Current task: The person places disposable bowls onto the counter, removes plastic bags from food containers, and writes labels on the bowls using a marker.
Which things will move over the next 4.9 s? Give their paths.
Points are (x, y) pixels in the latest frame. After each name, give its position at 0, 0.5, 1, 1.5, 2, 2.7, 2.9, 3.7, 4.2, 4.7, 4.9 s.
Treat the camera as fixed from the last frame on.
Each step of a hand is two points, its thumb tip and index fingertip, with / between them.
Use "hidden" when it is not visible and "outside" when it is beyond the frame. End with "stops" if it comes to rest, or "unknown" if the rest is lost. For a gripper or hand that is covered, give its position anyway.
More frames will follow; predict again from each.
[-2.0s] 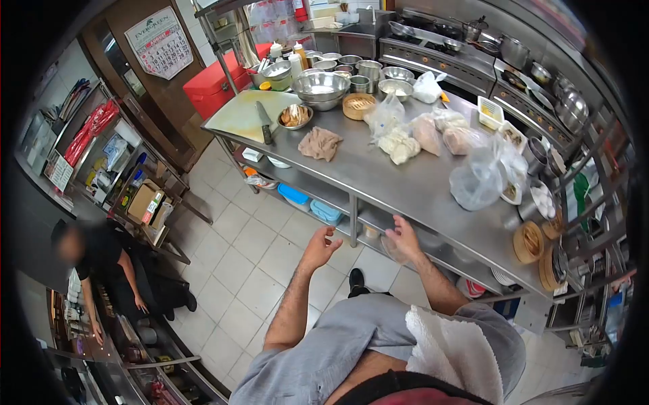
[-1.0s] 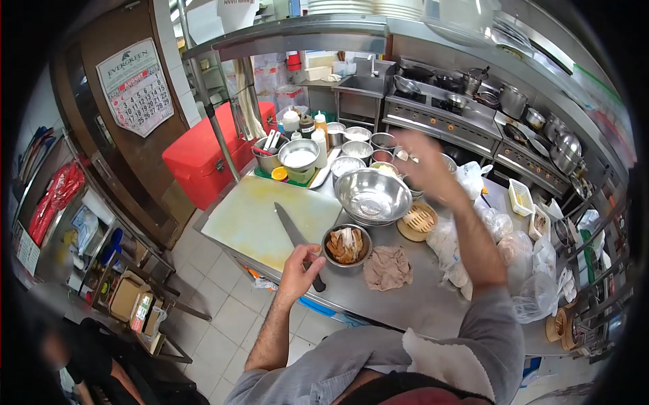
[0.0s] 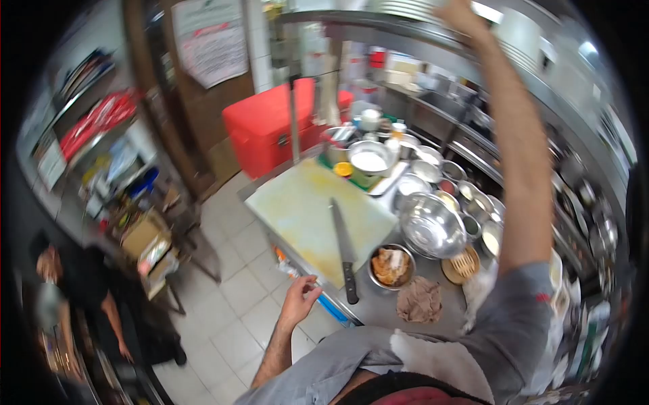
stack of white paper bowls: (517, 38) (517, 38) (517, 38) (501, 24) (508, 57) (463, 275) (463, 303) (460, 319) (455, 324) (496, 145) (500, 18)
white paper bowl: hidden hidden hidden hidden hidden (497, 285) (497, 317) (513, 371) stops
white paper bowl: hidden hidden hidden hidden hidden hidden hidden hidden hidden (519, 369) (507, 376)

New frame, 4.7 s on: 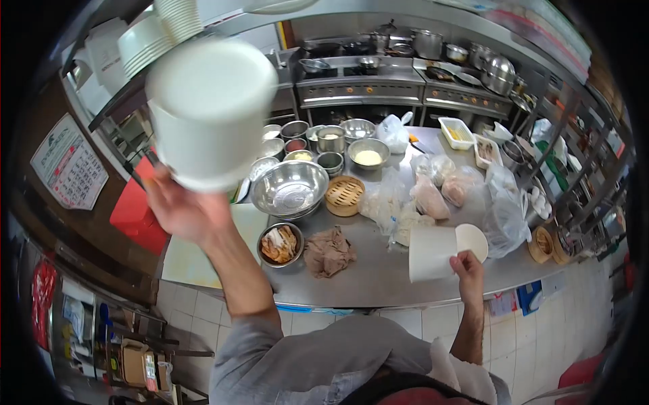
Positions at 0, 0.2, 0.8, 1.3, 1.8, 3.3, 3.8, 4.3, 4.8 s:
stack of white paper bowls: (211, 111) (140, 41) hidden hidden hidden hidden hidden hidden hidden
white paper bowl: (434, 253) (428, 267) (404, 269) (398, 260) (400, 269) stops
left hand: (147, 185)/(161, 175) (92, 106)/(103, 92) (204, 4)/(208, 14) (255, 172)/(248, 161) (364, 299)/(361, 288) (366, 384)/(357, 381) outside/(332, 402) outside (388, 366)/(380, 361)
right hand: (453, 258)/(456, 263) (447, 270)/(450, 275) (427, 274)/(431, 275) (423, 276)/(413, 270) (433, 275)/(435, 271) outside unknown

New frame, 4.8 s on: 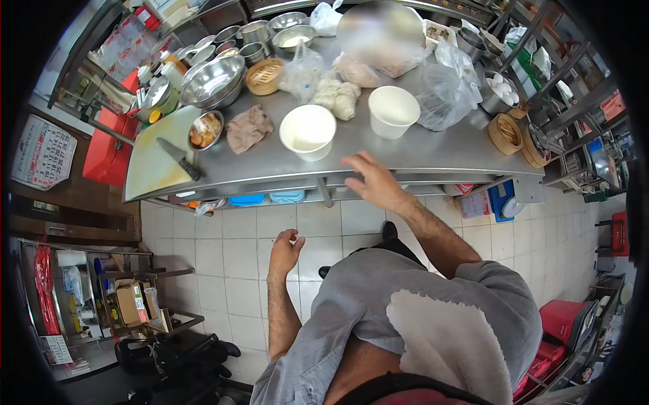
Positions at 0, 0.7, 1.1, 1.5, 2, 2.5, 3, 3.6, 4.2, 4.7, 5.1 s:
large clear plastic bag: (446, 95) (445, 93) (447, 93) (456, 85) (452, 89) (452, 83) (452, 91) (452, 91) (459, 91) (452, 93) (447, 93)
left hand: (303, 239)/(296, 234) (427, 169)/(420, 161) (455, 127)/(450, 122) (473, 88)/(467, 78) (461, 84)/(458, 82) (459, 78)/(452, 78) (468, 102)/(467, 86) (446, 89)/(450, 76) (460, 86)/(464, 69) (441, 67)/(445, 53) (436, 73)/(427, 62)
right hand: (351, 183)/(344, 163) (464, 97)/(466, 87) (480, 91)/(478, 88) (488, 95)/(485, 93) (473, 80)/(473, 77) (464, 102)/(469, 93) (472, 105)/(474, 98) (471, 106)/(471, 98) (466, 115)/(462, 106) (480, 111)/(482, 113) (485, 112)/(483, 105)

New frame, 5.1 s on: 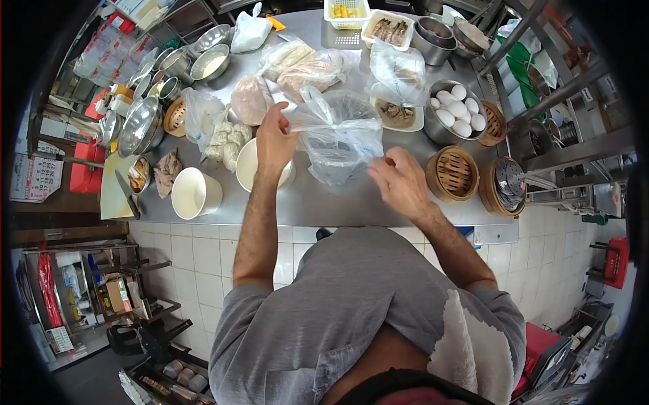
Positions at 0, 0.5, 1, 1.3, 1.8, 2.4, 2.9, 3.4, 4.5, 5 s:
large clear plastic bag: (338, 137) (332, 134) (352, 140) (347, 135) (352, 129) (351, 138) (350, 151) (350, 151) (350, 151) (344, 145)
round food container in knotted plastic bag: hidden (346, 133) (346, 133) (346, 133) (346, 133) (351, 126) (349, 121) (342, 134) (403, 209) (391, 207)
left hand: (300, 122)/(288, 108) (293, 152)/(291, 143) (295, 119)/(296, 115) (300, 113)/(300, 104) (316, 102)/(319, 92) (320, 110)/(314, 106) (324, 125)/(316, 123) (316, 141)/(309, 136) (341, 162)/(321, 143) (341, 178)/(320, 151)
right hand: (373, 177)/(372, 164) (319, 183)/(315, 177) (389, 194)/(390, 192) (396, 164)/(396, 151) (389, 115)/(387, 110) (386, 114)/(389, 115) (379, 114)/(382, 117) (378, 125)/(386, 124) (427, 180)/(434, 167) (374, 139)/(380, 130)

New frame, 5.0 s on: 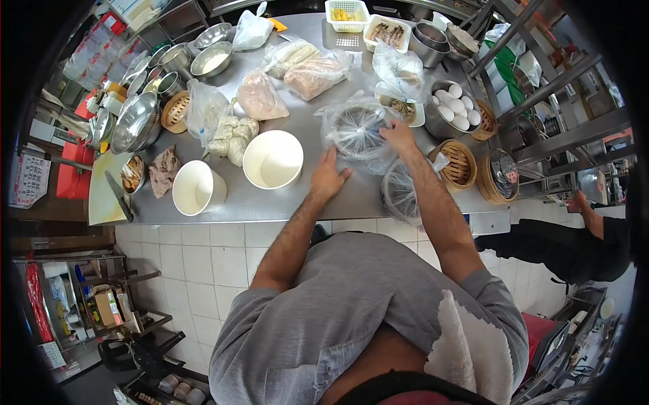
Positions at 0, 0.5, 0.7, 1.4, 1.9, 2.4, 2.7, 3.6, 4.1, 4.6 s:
large clear plastic bag: (356, 138) (354, 142) (352, 141) (352, 105) (310, 69) (270, 127) (232, 193) hidden hidden (83, 304)
round food container in knotted plastic bag: (359, 131) (354, 131) (352, 130) (376, 121) (343, 146) (343, 146) (343, 146) hidden hidden hidden
left hand: (353, 169)/(331, 144) (345, 162)/(340, 147) (343, 160)/(336, 147) (331, 106)/(332, 102) (254, 80)/(261, 69) (212, 149)/(221, 130) (191, 238)/(198, 217) unknown
right hand: (382, 133)/(386, 125) (371, 125)/(377, 121) (371, 122)/(376, 117) (409, 109)/(394, 108) (372, 142)/(370, 141) (368, 158)/(378, 134) (282, 346)/(237, 348) outside (103, 372)/(102, 380) (82, 303)/(74, 307)

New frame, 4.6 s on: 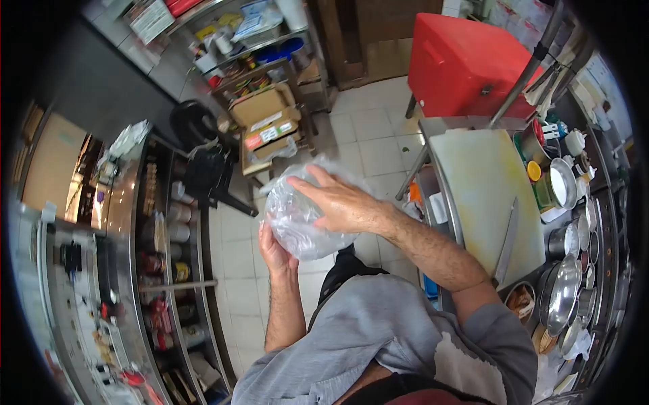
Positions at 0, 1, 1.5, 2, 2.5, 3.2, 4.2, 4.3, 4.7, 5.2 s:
large clear plastic bag: (312, 211) (353, 25) outside outside outside (527, 50) hidden hidden hidden hidden
left hand: (265, 220)/(275, 205) (348, 26)/(353, 25) (377, 3)/(380, 2) outside (458, 0)/(465, 2) (527, 48)/(529, 49) (479, 6)/(488, 9) (471, 1)/(480, 4) outside outside
right hand: (320, 224)/(293, 180) (357, 20)/(355, 17) outside outside outside (495, 20)/(499, 21) outside outside outside (333, 21)/(330, 22)

